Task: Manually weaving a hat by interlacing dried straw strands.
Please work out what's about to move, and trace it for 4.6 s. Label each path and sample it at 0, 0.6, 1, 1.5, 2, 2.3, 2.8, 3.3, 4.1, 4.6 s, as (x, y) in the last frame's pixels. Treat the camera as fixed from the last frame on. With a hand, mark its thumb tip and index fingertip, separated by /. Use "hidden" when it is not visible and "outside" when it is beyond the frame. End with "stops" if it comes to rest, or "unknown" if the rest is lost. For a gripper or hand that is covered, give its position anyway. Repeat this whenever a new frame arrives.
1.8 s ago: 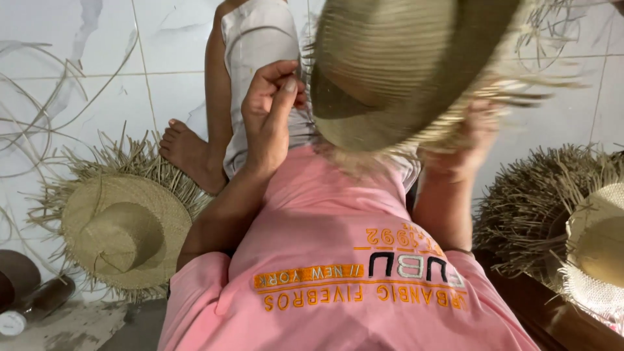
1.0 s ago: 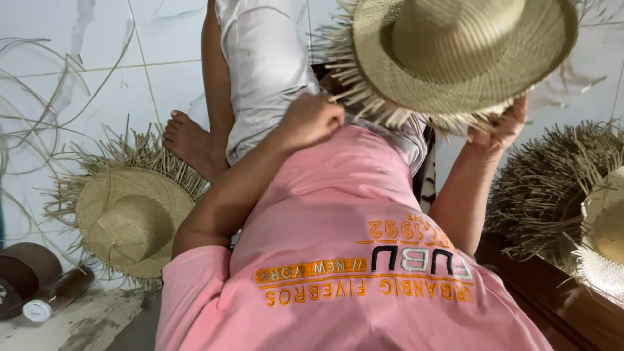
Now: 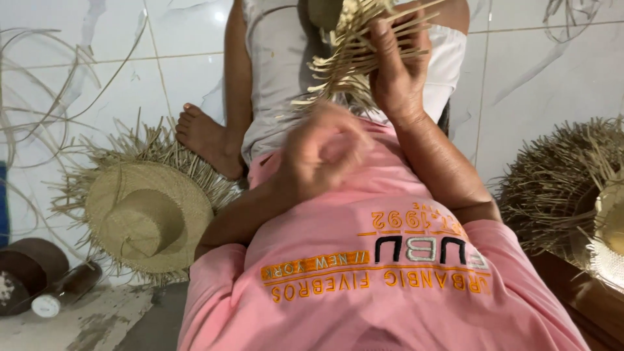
left hand: (360, 136)/(351, 122) (355, 34)/(351, 24) (347, 43)/(348, 54) (347, 44)/(344, 55) (346, 48)/(346, 53) (346, 50)/(345, 52) (347, 54)/(346, 55) (336, 48)/(342, 56) (346, 53)/(347, 56) (334, 38)/(337, 33)
right hand: (379, 28)/(382, 17) (382, 36)/(383, 33) (381, 51)/(383, 40) (355, 63)/(369, 55) (350, 69)/(356, 62) (357, 55)/(364, 53) (364, 51)/(366, 51) (351, 68)/(360, 60) (359, 50)/(364, 53) (355, 52)/(359, 48)

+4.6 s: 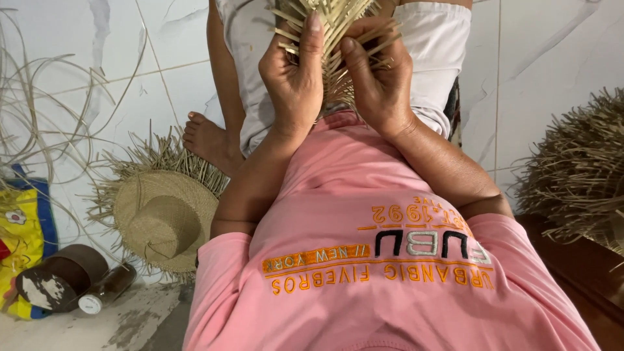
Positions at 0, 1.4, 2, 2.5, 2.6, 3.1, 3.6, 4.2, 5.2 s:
left hand: (320, 30)/(324, 25) (324, 39)/(329, 39) (328, 40)/(333, 37) (337, 45)/(342, 57) (337, 45)/(340, 58) (328, 43)/(334, 52) (336, 47)/(340, 62) (345, 48)/(337, 29) (326, 39)/(333, 37)
right hand: (345, 43)/(348, 38) (351, 41)/(353, 31) (334, 59)/(341, 51) (352, 47)/(355, 41) (354, 41)/(358, 43) (359, 43)/(355, 35) (348, 50)/(354, 42) (353, 44)/(358, 41) (334, 69)/(336, 68)

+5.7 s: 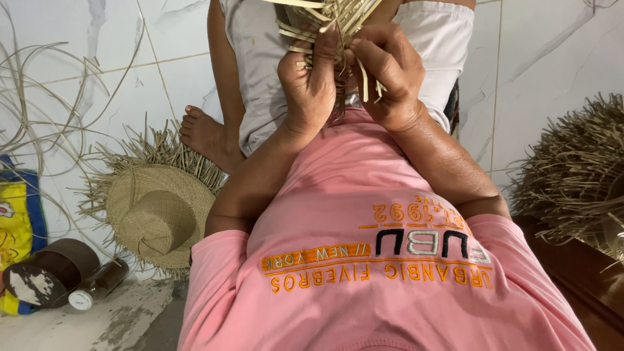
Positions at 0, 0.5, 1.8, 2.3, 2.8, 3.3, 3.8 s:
left hand: (334, 39)/(342, 36) (340, 40)/(345, 35) (348, 44)/(352, 35) (339, 23)/(341, 21) (333, 39)/(336, 35) (338, 48)/(341, 42) (329, 41)/(333, 31)
right hand: (345, 52)/(349, 48) (366, 35)/(369, 38) (361, 35)/(365, 42) (363, 37)/(373, 25) (345, 65)/(349, 59) (354, 50)/(357, 52) (357, 44)/(363, 37)

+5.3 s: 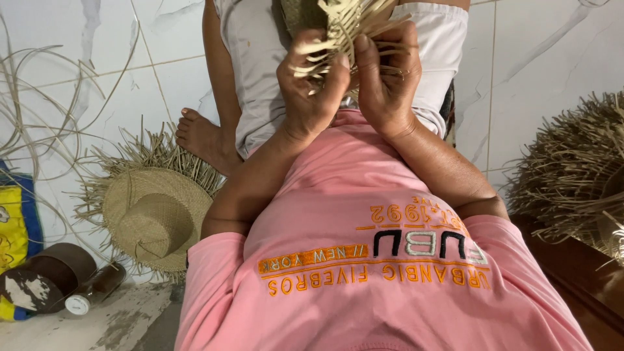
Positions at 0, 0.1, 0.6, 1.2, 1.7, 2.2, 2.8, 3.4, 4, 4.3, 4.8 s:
left hand: (343, 62)/(338, 53) (346, 52)/(335, 42) (325, 35)/(331, 33) (338, 48)/(341, 57) (331, 40)/(336, 49) (336, 44)/(340, 57) (344, 47)/(346, 50) (337, 42)/(319, 35) (328, 36)/(331, 50) (331, 36)/(337, 42) (341, 38)/(344, 34)
right hand: (363, 39)/(367, 38) (358, 42)/(364, 38) (345, 62)/(350, 51) (361, 44)/(365, 49) (363, 47)/(362, 39) (353, 48)/(358, 47) (371, 34)/(374, 42) (369, 53)/(367, 46) (333, 61)/(343, 54) (342, 51)/(349, 53) (354, 40)/(361, 48)

